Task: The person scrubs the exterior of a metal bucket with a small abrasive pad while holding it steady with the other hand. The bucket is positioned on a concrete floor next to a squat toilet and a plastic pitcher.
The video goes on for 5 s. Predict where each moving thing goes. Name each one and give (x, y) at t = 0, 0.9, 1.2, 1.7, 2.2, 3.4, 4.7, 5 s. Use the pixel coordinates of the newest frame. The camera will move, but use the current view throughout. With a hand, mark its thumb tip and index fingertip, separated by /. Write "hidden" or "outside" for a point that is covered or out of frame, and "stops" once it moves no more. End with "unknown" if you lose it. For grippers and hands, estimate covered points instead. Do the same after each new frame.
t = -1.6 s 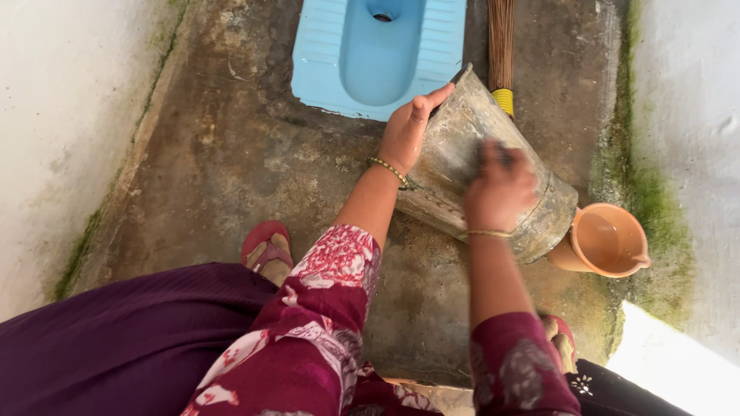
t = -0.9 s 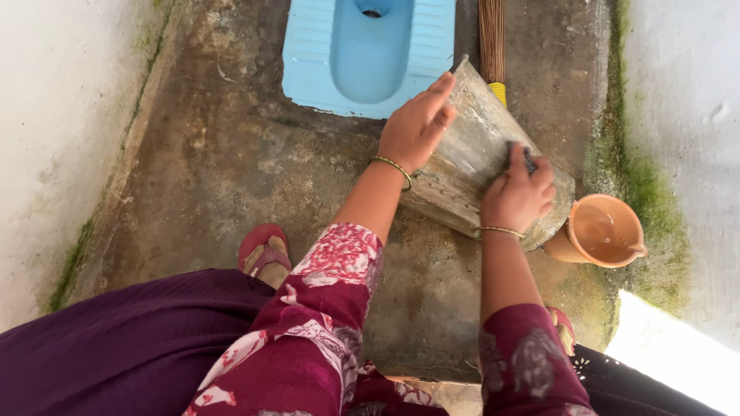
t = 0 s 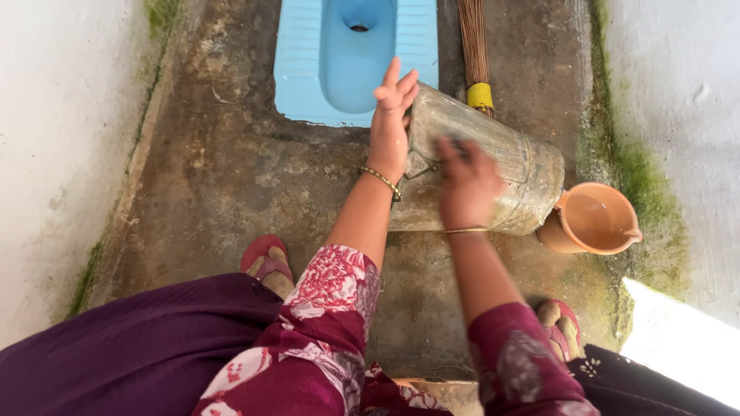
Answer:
metal bucket: (474, 165) (469, 166) (469, 166) (471, 163) (472, 162) (471, 166) (462, 182) (462, 175)
steel wool scrubbing pad: (456, 149) (475, 160) (489, 173) (445, 168) (423, 174) (420, 188) (530, 177) (421, 146)
left hand: (375, 91)/(395, 58) (398, 98)/(401, 54) (397, 97)/(401, 55) (392, 94)/(399, 54) (386, 92)/(395, 53) (375, 91)/(391, 56) (422, 87)/(392, 75) (413, 100)/(408, 52)
right hand: (449, 165)/(441, 146) (473, 179)/(467, 152) (487, 188)/(479, 163) (440, 184)/(433, 160) (422, 192)/(417, 163) (415, 204)/(403, 182) (526, 182)/(526, 161) (416, 169)/(408, 143)

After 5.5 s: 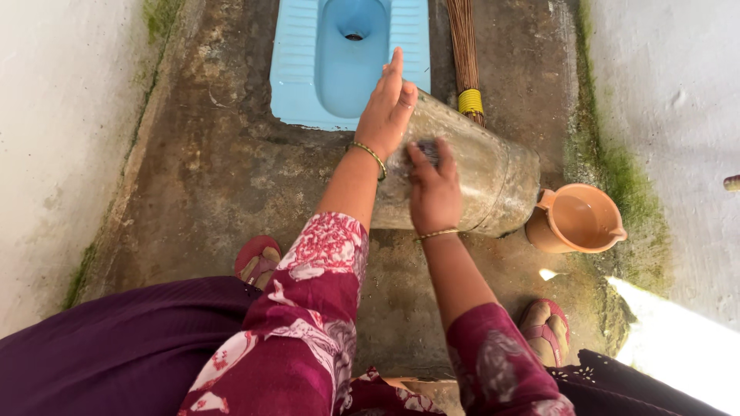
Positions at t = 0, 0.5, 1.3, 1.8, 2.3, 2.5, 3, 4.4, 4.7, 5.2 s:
metal bucket: (451, 171) (449, 157) (449, 157) (450, 157) (449, 158) (455, 155) (447, 147) (446, 125) stops
steel wool scrubbing pad: (427, 151) (424, 126) (402, 89) (402, 117) (399, 134) (403, 99) (405, 91) (407, 74) (404, 134) (405, 132)
left hand: (412, 87)/(397, 51) (366, 99)/(380, 69) (360, 91)/(380, 66) (352, 85)/(380, 67) (351, 83)/(372, 64) (361, 93)/(373, 69) (372, 117)/(370, 106) (350, 100)/(356, 65) (347, 101)/(353, 62) (350, 95)/(354, 61)
right hand: (425, 176)/(418, 150) (427, 135)/(436, 105) (410, 97)/(410, 84) (402, 122)/(399, 111) (400, 136)/(401, 130) (409, 109)/(411, 97) (407, 100)/(411, 84) (410, 80)/(412, 72) (400, 141)/(398, 135) (405, 143)/(402, 137)

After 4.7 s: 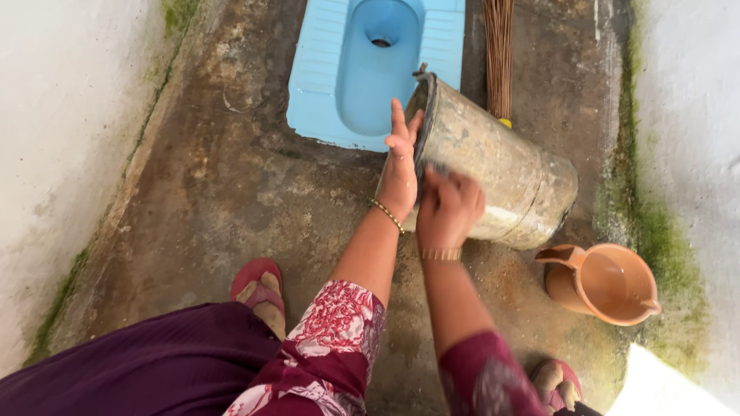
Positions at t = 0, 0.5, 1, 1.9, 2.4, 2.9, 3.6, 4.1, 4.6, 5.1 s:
metal bucket: (482, 169) (488, 167) (488, 166) (494, 171) (494, 171) (493, 169) (499, 168) (495, 167) (504, 161) (491, 165)
steel wool scrubbing pad: (437, 171) (438, 170) (523, 164) (452, 177) (442, 184) (475, 177) (438, 171) (485, 155) (436, 198) (485, 185)
left hand: (386, 139)/(392, 94) (390, 132)/(392, 93) (424, 150)/(420, 95) (418, 145)/(416, 92) (422, 147)/(417, 93) (421, 145)/(416, 92) (400, 144)/(406, 89) (394, 142)/(409, 91) (412, 157)/(421, 94) (476, 169)/(466, 136)
right hand: (432, 178)/(431, 172) (436, 180)/(434, 174) (520, 174)/(534, 159) (455, 200)/(464, 168) (437, 207)/(450, 179) (472, 193)/(487, 177) (428, 200)/(444, 165) (481, 175)/(496, 147) (425, 214)/(429, 202) (477, 206)/(490, 183)

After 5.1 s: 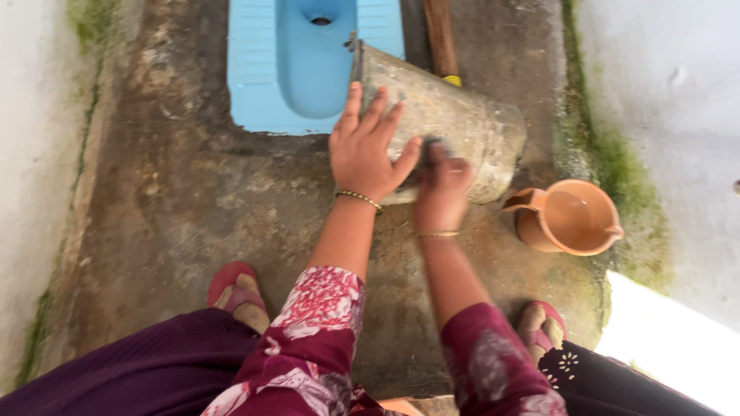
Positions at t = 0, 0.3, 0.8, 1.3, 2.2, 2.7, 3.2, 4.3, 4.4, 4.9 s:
steel wool scrubbing pad: (432, 151) (495, 160) (502, 159) (489, 173) (518, 118) (506, 145) (498, 181) (499, 175) (504, 160) (500, 146)
left hand: (414, 136)/(399, 105) (395, 133)/(388, 108) (404, 144)/(398, 106) (409, 150)/(403, 112) stops
right hand: (428, 173)/(436, 148) (500, 175)/(507, 149) (496, 171)/(512, 152) (482, 181)/(503, 167) (516, 129)/(532, 119) (505, 158)/(519, 144) (495, 187)/(511, 174) (498, 181)/(513, 170) (503, 170)/(517, 157) (499, 156)/(513, 140)

